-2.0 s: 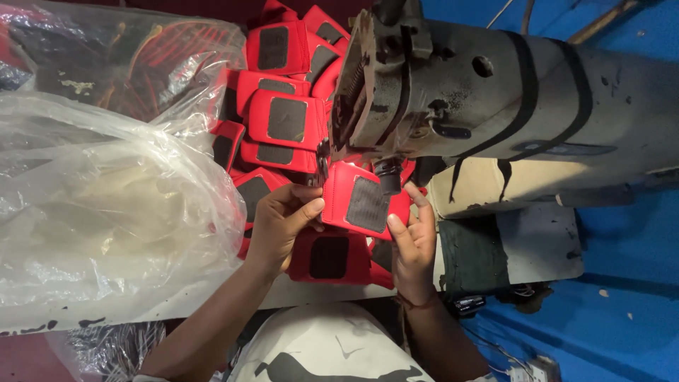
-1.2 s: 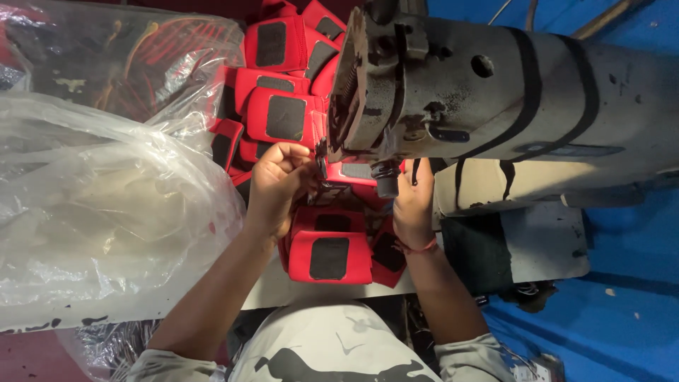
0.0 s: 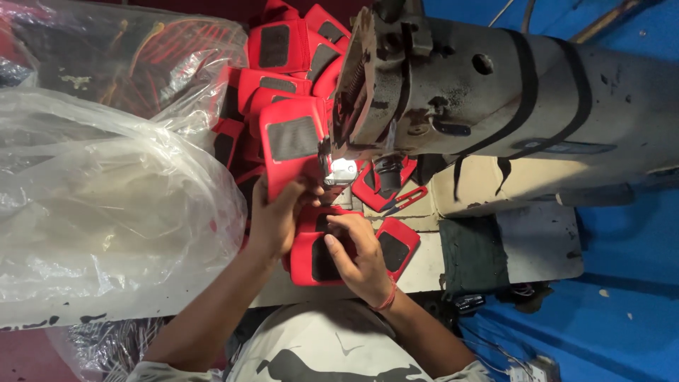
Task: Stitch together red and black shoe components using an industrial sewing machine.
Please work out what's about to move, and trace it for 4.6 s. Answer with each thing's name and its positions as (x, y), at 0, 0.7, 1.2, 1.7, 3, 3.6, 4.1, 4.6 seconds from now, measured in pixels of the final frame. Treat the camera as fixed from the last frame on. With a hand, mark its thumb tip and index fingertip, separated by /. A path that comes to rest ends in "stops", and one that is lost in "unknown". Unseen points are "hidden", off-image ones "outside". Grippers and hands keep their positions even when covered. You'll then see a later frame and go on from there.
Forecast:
red shoe piece with black patch: (292, 142) (282, 149) (280, 179) (280, 184) (279, 153) (277, 141) (287, 143) (251, 114)
left hand: (299, 182)/(304, 174) (274, 156)/(291, 143) (292, 195)/(286, 170) (291, 198)/(285, 174) (296, 166)/(300, 162) (296, 155)/(298, 150) (303, 160)/(310, 167) (263, 127)/(263, 127)
right hand: (330, 237)/(331, 218) (494, 245)/(511, 218) unknown

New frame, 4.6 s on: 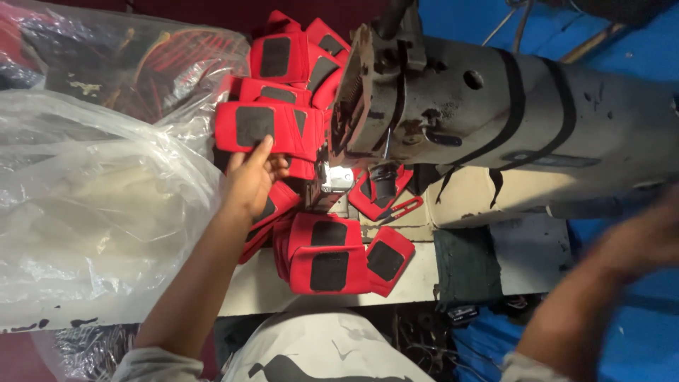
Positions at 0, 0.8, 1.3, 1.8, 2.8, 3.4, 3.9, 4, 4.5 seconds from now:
red shoe piece with black patch: (256, 127) (287, 148) stops
red shoe piece with black patch: (329, 271) (335, 253) (273, 208) (277, 167) (277, 155) (285, 124) (319, 101) (316, 98) (296, 120)
red thread snips: (401, 210) (401, 210) (401, 210) (401, 210) hidden hidden hidden hidden (367, 183)
left hand: (267, 139)/(267, 140) (360, 352)/(363, 335) (307, 213)/(318, 207) (303, 185)/(314, 186) (299, 171)/(306, 178) (308, 158)/(304, 140) (316, 158)/(304, 106) (316, 157)/(299, 102) (279, 121)/(283, 132)
right hand: (615, 216)/(646, 205) (366, 271)/(360, 254) (329, 223)/(325, 211) (342, 236)/(340, 218) (397, 224)/(397, 211) (385, 181)/(391, 167) (364, 172)/(373, 176) (352, 172)/(358, 177) (357, 183)/(367, 179)

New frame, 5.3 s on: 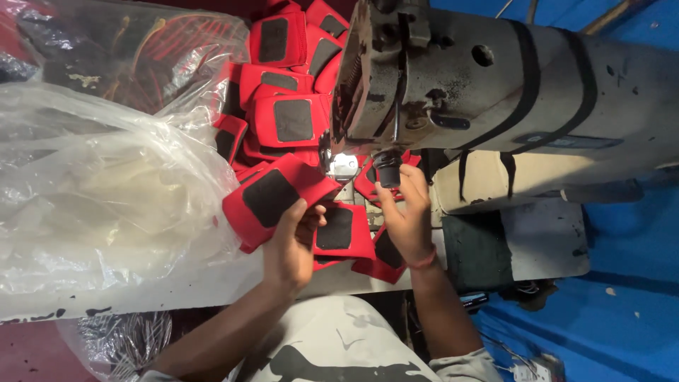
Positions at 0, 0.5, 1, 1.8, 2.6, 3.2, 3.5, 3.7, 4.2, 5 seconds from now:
red shoe piece with black patch: (272, 197) (269, 196) (261, 198) (292, 224) (303, 225) (305, 220) (304, 219) (303, 217) (367, 203) (362, 180)
left hand: (298, 205)/(306, 206) (302, 200)/(310, 200) (296, 199)/(309, 204) (249, 185)/(269, 165) (298, 197)/(290, 176) (292, 188)/(288, 170) (291, 167)/(300, 165) (297, 166)/(306, 163) (323, 194)/(321, 183) (317, 183)/(316, 183)

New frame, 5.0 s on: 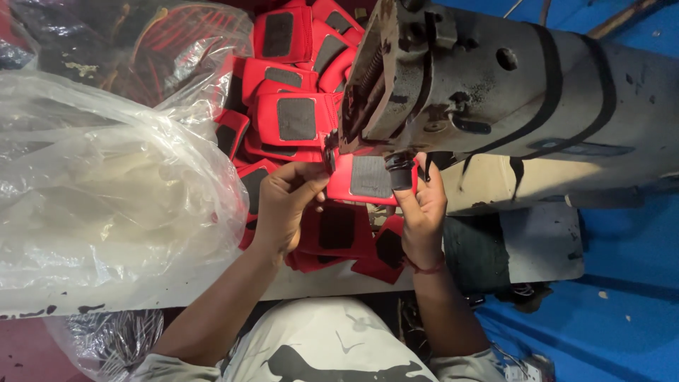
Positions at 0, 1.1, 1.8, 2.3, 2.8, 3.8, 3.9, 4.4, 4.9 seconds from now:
red shoe piece with black patch: (369, 177) (307, 136) (303, 134) (300, 133) (291, 191) (284, 148) (284, 142) (288, 144) (274, 180)
left hand: (324, 179)/(322, 178) (315, 173)/(320, 163) (314, 169)/(321, 169) (261, 134)/(301, 134) (319, 211)/(312, 185) (306, 164)/(311, 157) (306, 158)/(308, 151) (265, 148)/(271, 138) (251, 202)/(241, 174)
right hand: (400, 185)/(413, 151) (389, 195)/(406, 170) outside/(663, 209) unknown

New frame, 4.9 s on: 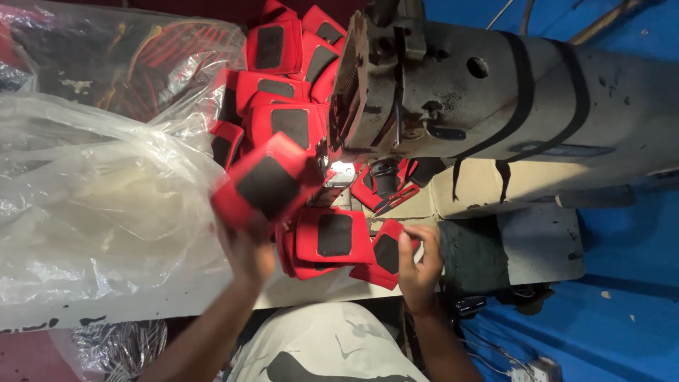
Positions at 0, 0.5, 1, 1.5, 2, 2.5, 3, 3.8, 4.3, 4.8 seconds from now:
red shoe piece with black patch: (267, 185) (362, 211) (361, 203) (358, 182) (351, 166) (351, 165) (353, 167) (287, 144) (290, 148) (299, 124)
left hand: (245, 208)/(235, 180) (316, 200)/(317, 196) (316, 198)/(315, 193) (313, 185)/(311, 179) (309, 147)/(317, 135) (312, 149)/(309, 152) (319, 148)/(317, 157) (304, 181)/(302, 175) (262, 150)/(288, 148) (290, 134)/(295, 127)
right hand: (402, 236)/(406, 231) (391, 235)/(409, 193) (391, 228)/(410, 190) (394, 194)/(401, 158) (395, 167)/(398, 149) (394, 164)/(396, 141) (394, 168)/(400, 145) (333, 239)/(336, 221) (332, 241)/(334, 225) (330, 241)/(331, 225)

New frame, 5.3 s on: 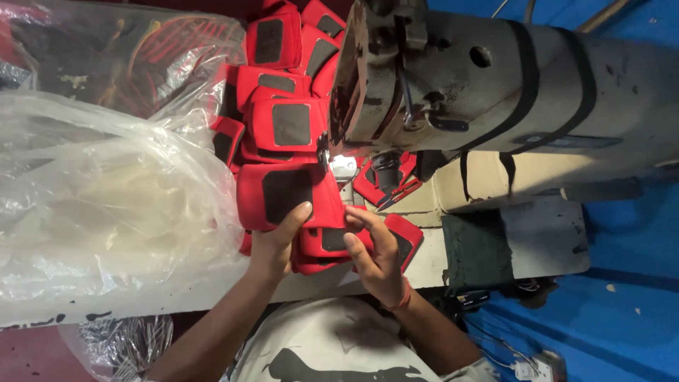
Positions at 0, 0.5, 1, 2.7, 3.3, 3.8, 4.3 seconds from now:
red shoe piece with black patch: (289, 195) (282, 188) (278, 167) (278, 93) (281, 103) stops
red shoe piece with black patch: (331, 240) (331, 240) (331, 240) (331, 240) (327, 224) (315, 230) (314, 227)
left hand: (306, 211)/(295, 181) (298, 198)/(294, 186) (297, 178)/(295, 171) (278, 116)/(245, 90) (358, 320)/(380, 312) unknown
right hand: (349, 236)/(349, 210) (331, 238)/(337, 204) (549, 197)/(579, 184) (636, 193)/(650, 187) (364, 257)/(352, 234) (365, 266)/(352, 239) (363, 263)/(353, 236)

